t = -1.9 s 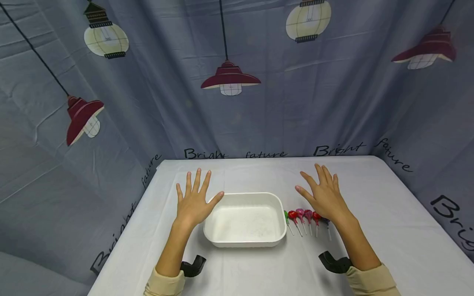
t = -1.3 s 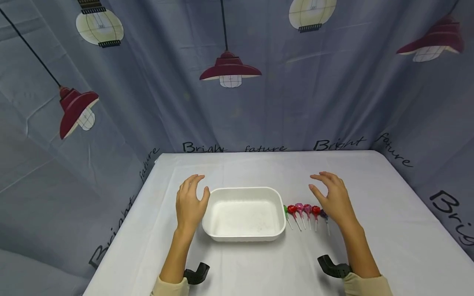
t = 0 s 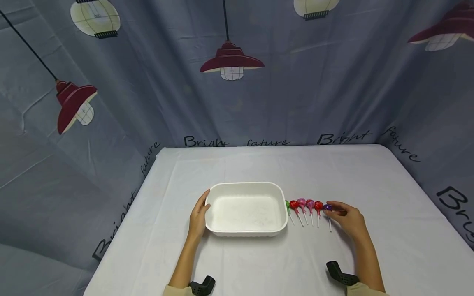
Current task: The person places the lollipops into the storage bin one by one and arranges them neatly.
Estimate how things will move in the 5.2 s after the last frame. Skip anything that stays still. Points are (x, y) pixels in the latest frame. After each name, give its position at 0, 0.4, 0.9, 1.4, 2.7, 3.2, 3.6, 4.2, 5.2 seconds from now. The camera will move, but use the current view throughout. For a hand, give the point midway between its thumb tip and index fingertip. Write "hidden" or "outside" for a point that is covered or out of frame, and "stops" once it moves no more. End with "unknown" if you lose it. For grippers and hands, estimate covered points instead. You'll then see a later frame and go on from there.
purple lollipop: (328, 209) (327, 210) (330, 212) (326, 206) (260, 174) (235, 185) (222, 192) (218, 200) (216, 204)
right hand: (332, 207) (334, 208) (335, 210) (331, 203) (266, 173) (240, 183) (227, 191) (223, 200) (222, 204)

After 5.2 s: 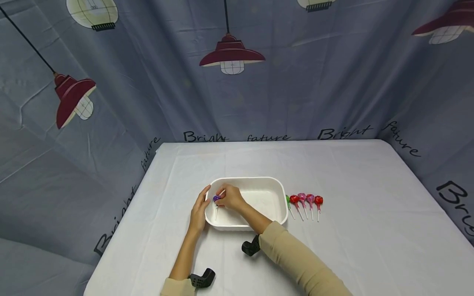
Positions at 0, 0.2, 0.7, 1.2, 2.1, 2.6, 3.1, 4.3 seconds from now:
right hand: (222, 200) (222, 200) (225, 197) (237, 187) (310, 179) (326, 192) (323, 197) (320, 194)

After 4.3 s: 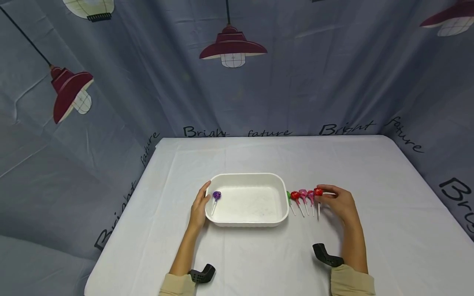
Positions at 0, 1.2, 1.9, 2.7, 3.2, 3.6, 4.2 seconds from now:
red lollipop: (318, 193) (239, 176) (225, 192) stops
right hand: (322, 191) (244, 175) (229, 192) (230, 195) (230, 195) (233, 195) (252, 183)

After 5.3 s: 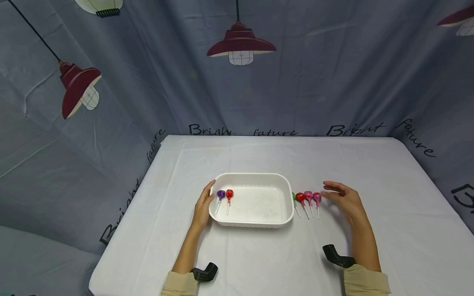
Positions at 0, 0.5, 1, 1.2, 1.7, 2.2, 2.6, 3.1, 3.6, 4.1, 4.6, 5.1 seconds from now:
pink lollipop: (317, 198) (317, 198) (318, 198) (317, 198) (318, 198) (318, 192) (300, 179) (260, 177) (245, 182) (240, 185) (237, 189) (238, 194)
right hand: (328, 188) (325, 193) (323, 197) (323, 198) (324, 197) (322, 190) (305, 179) (265, 176) (250, 181) (245, 185) (242, 191) (244, 196)

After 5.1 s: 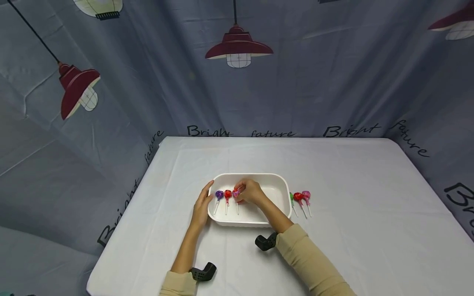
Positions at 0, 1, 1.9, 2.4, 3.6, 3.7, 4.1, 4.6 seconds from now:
right hand: (242, 196) (244, 193) (292, 177) (312, 183) (312, 197) stops

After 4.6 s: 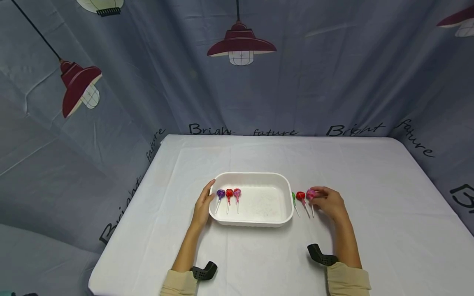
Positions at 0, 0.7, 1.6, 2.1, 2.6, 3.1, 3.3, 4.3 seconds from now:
pink lollipop: (311, 195) (309, 180) (268, 174) (252, 182) (246, 188) (246, 192) stops
right hand: (317, 195) (314, 178) (273, 174) (258, 182) (251, 189) (251, 193) stops

